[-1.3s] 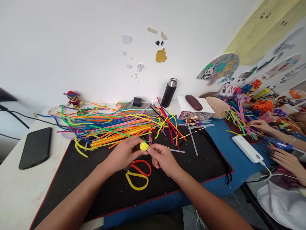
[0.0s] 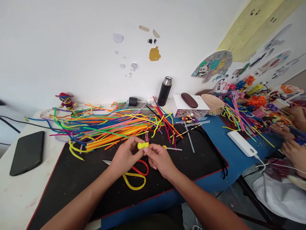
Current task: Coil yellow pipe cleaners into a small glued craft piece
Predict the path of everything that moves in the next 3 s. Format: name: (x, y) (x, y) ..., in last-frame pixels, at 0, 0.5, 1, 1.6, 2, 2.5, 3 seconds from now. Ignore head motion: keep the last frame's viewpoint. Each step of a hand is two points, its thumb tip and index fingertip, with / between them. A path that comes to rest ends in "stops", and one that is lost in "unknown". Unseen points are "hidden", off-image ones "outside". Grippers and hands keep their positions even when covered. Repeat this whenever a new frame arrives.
coiled yellow pipe cleaner craft piece: (143, 146) (142, 147) (142, 147) (142, 148) (142, 153) (140, 146) (142, 148)
left hand: (144, 149)/(144, 146) (146, 147)/(143, 146) (146, 147)/(145, 147) (144, 140)/(143, 148) (148, 147)/(145, 154) (142, 139)/(142, 146) (146, 141)/(146, 142)

